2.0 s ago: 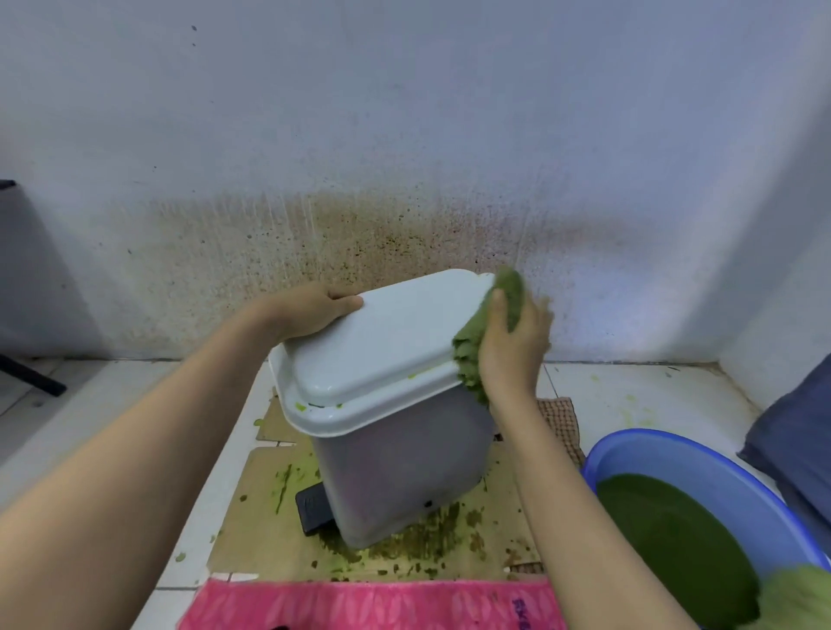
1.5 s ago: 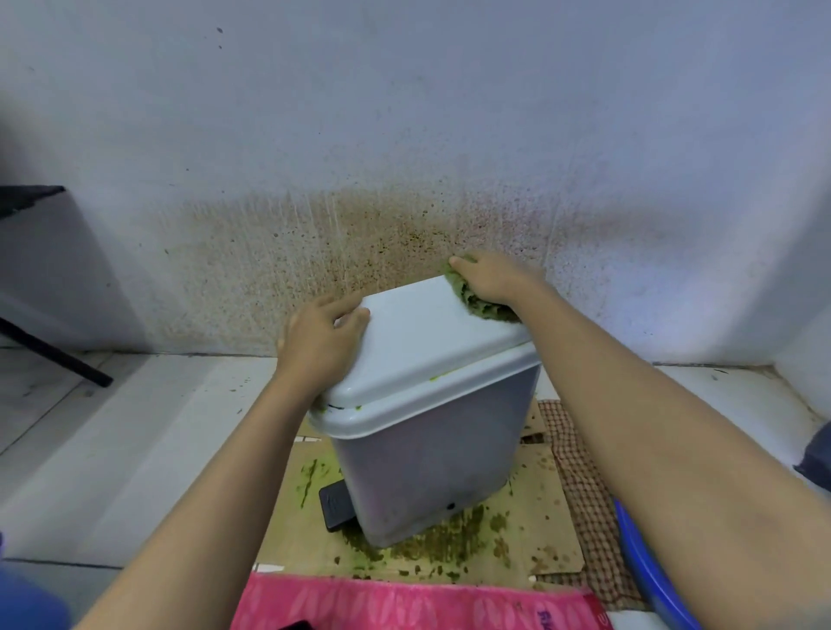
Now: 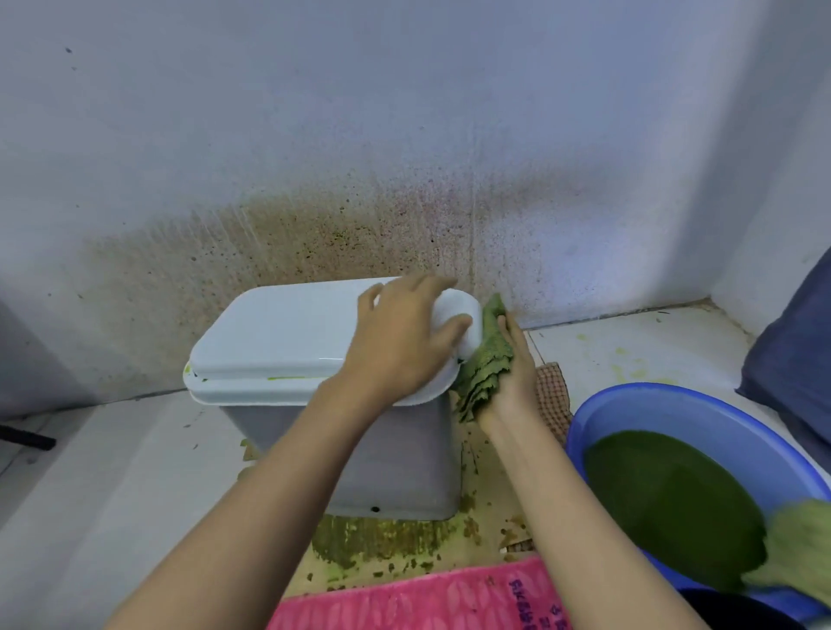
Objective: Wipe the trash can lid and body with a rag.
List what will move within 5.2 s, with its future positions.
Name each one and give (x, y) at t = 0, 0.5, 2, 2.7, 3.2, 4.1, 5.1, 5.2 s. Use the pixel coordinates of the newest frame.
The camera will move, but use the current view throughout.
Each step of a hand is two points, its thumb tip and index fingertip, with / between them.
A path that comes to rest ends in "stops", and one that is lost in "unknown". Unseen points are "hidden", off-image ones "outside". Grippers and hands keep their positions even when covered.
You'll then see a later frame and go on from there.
gray trash can with white lid: (357, 396) (339, 397) (263, 380) (251, 391) (250, 385) (264, 383) (358, 408) (358, 408)
dark green terry rag: (486, 361) (464, 363) (375, 394) (294, 380) (378, 417) (396, 442) (545, 400) (525, 361)
left hand: (466, 312)/(452, 277) (454, 287)/(437, 286) (210, 249)/(221, 224) (185, 254)/(192, 229) (186, 245)/(196, 229) (232, 236)/(244, 222) (454, 279)/(454, 270) (354, 266)/(361, 265)
right hand: (491, 313)/(480, 297) (488, 338)/(466, 338) (378, 347)/(381, 350) (264, 397)/(270, 357) (389, 375)/(393, 362) (412, 404)/(412, 390) (591, 360)/(563, 354) (568, 308)/(547, 295)

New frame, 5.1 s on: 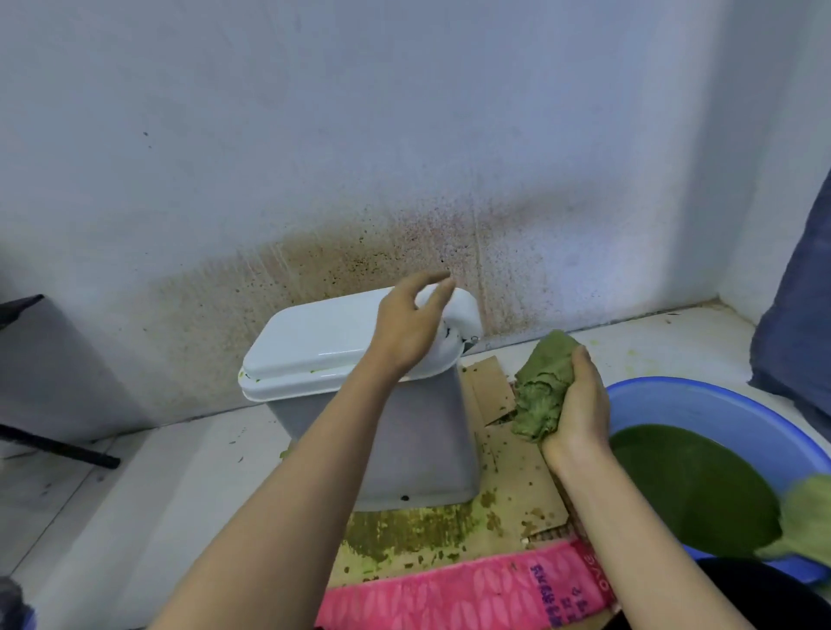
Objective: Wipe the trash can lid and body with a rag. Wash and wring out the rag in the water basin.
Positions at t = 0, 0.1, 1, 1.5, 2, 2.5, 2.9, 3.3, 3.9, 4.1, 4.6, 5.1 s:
gray trash can with white lid: (383, 396) (383, 396) (369, 390) (375, 391) (380, 399) (384, 403) (388, 401) (384, 405) (367, 404) (371, 403) (374, 412) (528, 404)
dark green terry rag: (541, 384) (518, 348) (447, 322) (480, 301) (467, 358) (424, 352) (428, 316) (425, 373) (421, 463) (436, 490) (450, 399) (609, 409)
left hand: (452, 283)/(453, 278) (370, 279)/(377, 279) (310, 328)/(313, 312) (315, 341)/(263, 400) (300, 314)/(293, 329) (327, 311)/(327, 316) (328, 310)/(313, 311) (332, 309)/(316, 318) (323, 308)/(310, 317) (325, 307)/(310, 314) (358, 334)/(345, 345) (594, 372)/(558, 367)
right hand: (576, 345)/(556, 344) (547, 300)/(532, 292) (431, 283)/(427, 286) (443, 278)/(438, 291) (448, 315)/(435, 323) (405, 309)/(404, 300) (393, 277)/(406, 269) (422, 322)/(411, 318) (437, 435)/(438, 411) (451, 453)/(452, 442) (467, 367)/(446, 365) (618, 365)/(573, 365)

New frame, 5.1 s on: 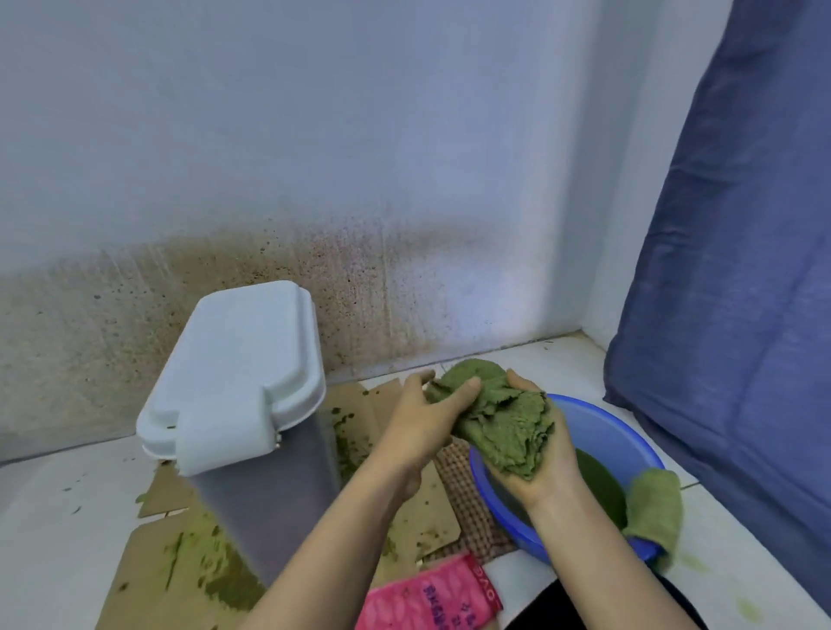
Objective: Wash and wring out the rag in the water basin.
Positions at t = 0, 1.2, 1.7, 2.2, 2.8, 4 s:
dark green terry rag: (496, 416) (566, 492) (553, 484) (568, 455) (577, 424) (556, 468)
left hand: (484, 380)/(454, 379) (561, 496)/(546, 461) (542, 464)/(538, 454) (561, 457)/(561, 438) (559, 406)/(580, 387) (549, 468)/(554, 456)
right hand: (504, 375)/(467, 374) (561, 483)/(582, 488) (575, 486)/(568, 484) (555, 465)/(563, 424) (566, 431)/(549, 424) (554, 487)/(557, 473)

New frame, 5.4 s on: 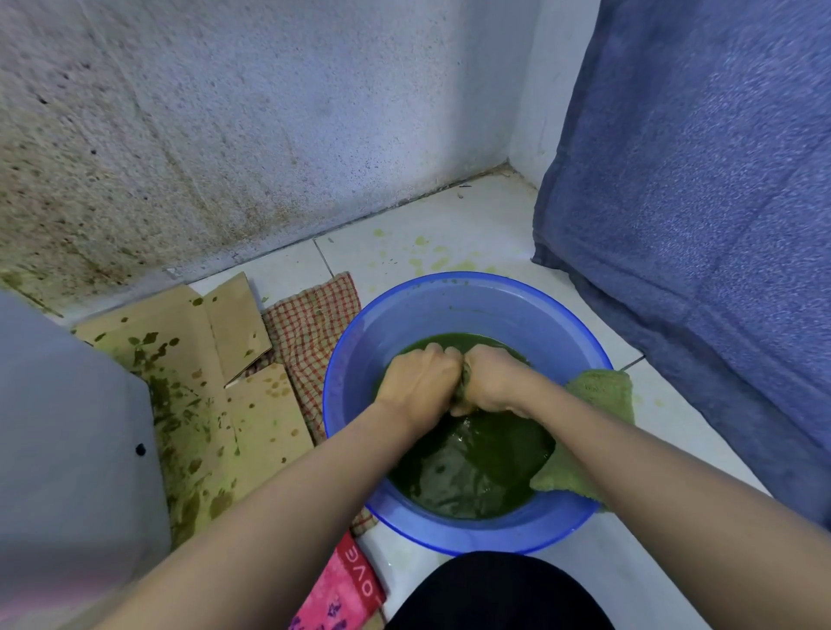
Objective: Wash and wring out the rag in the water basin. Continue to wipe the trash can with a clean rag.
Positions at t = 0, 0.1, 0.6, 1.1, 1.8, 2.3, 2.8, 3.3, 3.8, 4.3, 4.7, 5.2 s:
dark green terry rag: (462, 379) (460, 383) (455, 353) (449, 358) (445, 339) (409, 321) (354, 329) (357, 317) (355, 338) stops
light green folded cloth: (591, 422) (591, 422) (591, 422) (591, 422) (591, 422) (591, 422) (591, 422) (591, 422) (591, 422) (606, 441) (645, 455) (290, 595)
left hand: (453, 377)/(451, 362) (454, 379)/(451, 376) (448, 375)/(459, 362) (455, 378)/(460, 363) (439, 363)/(442, 332) (409, 278)/(397, 283) (319, 270)/(309, 312) (354, 321)/(376, 325) (457, 315)/(462, 326) (591, 421)/(587, 448) (588, 426)/(567, 408) (273, 381)/(230, 309)
right hand: (453, 412)/(461, 395) (460, 394)/(461, 385) (468, 351)/(461, 346) (462, 356)/(448, 337) (439, 389)/(441, 342) (415, 318)/(414, 311) (382, 305)/(383, 330) (346, 316)/(385, 309) (643, 342)/(645, 323) (596, 451)/(569, 446) (652, 458)/(641, 441) (408, 411)/(395, 374)

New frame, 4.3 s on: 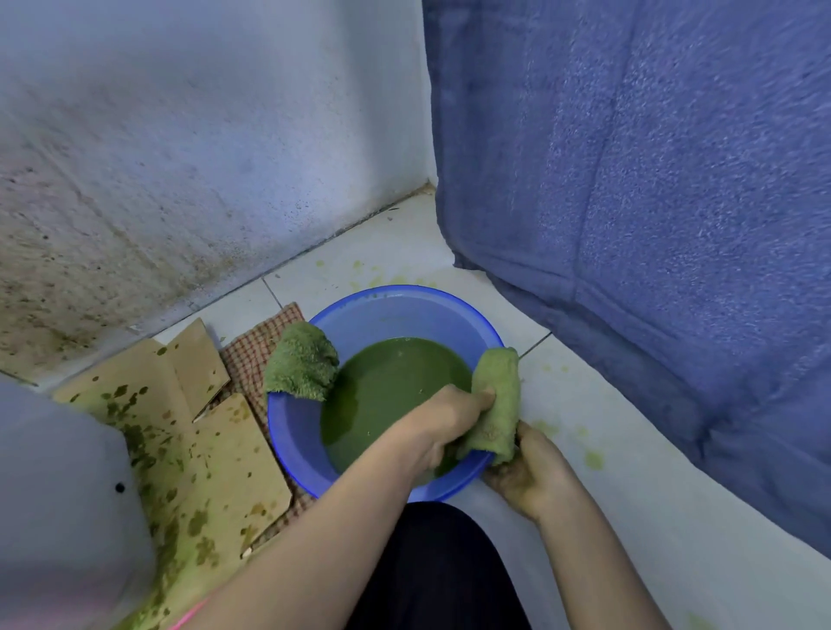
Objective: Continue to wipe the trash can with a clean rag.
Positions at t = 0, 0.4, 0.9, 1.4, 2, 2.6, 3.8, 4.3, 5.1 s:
gray trash can with white lid: (62, 513) (62, 513) (62, 513) (62, 513) (62, 513) outside outside outside outside
light green folded cloth: (493, 404) (506, 406) (136, 479) hidden outside outside outside outside outside
left hand: (491, 392)/(492, 415) (475, 394)/(467, 384) (164, 383)/(133, 344) unknown
right hand: (503, 416)/(480, 416) (529, 410)/(525, 399) (249, 387)/(254, 368) outside outside outside outside outside outside

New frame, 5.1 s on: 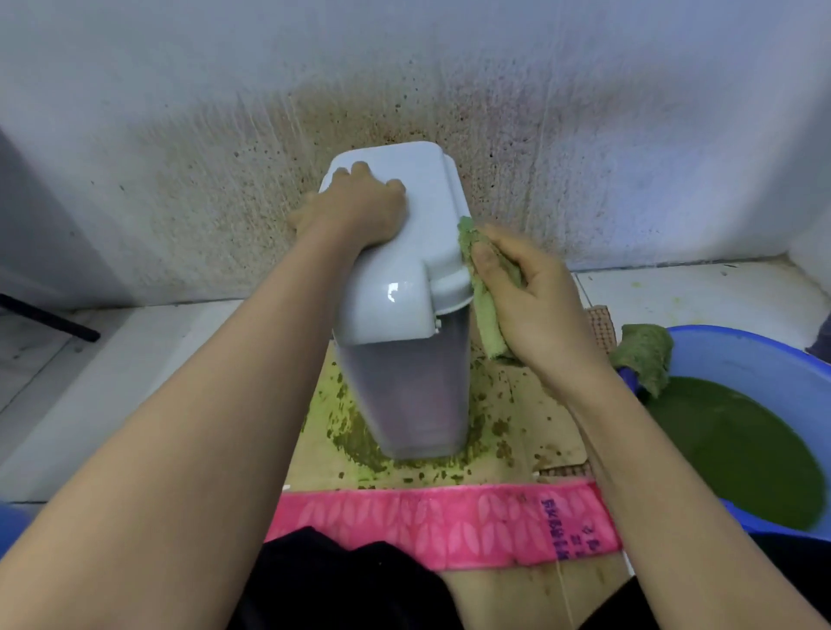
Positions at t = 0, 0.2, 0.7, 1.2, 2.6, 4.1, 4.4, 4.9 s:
gray trash can with white lid: (403, 305) (404, 309) (402, 320) (377, 321) (374, 260) stops
light green folded cloth: (486, 288) (458, 320) (477, 331) (474, 342) (406, 186) (358, 192) (357, 230) (376, 232)
left hand: (388, 179)/(352, 173) (388, 181)/(359, 180) (390, 189)/(369, 211) (326, 288)/(308, 232) (336, 152)/(333, 109) (330, 161)/(325, 145) (329, 154)/(323, 140) (328, 154)/(322, 141)
right hand: (476, 244)/(463, 226) (465, 322)/(450, 275) (476, 341)/(457, 308) (470, 316)/(484, 281) (408, 208)/(392, 178) (356, 209)/(348, 191) (354, 244)/(348, 222) (379, 242)/(362, 221)

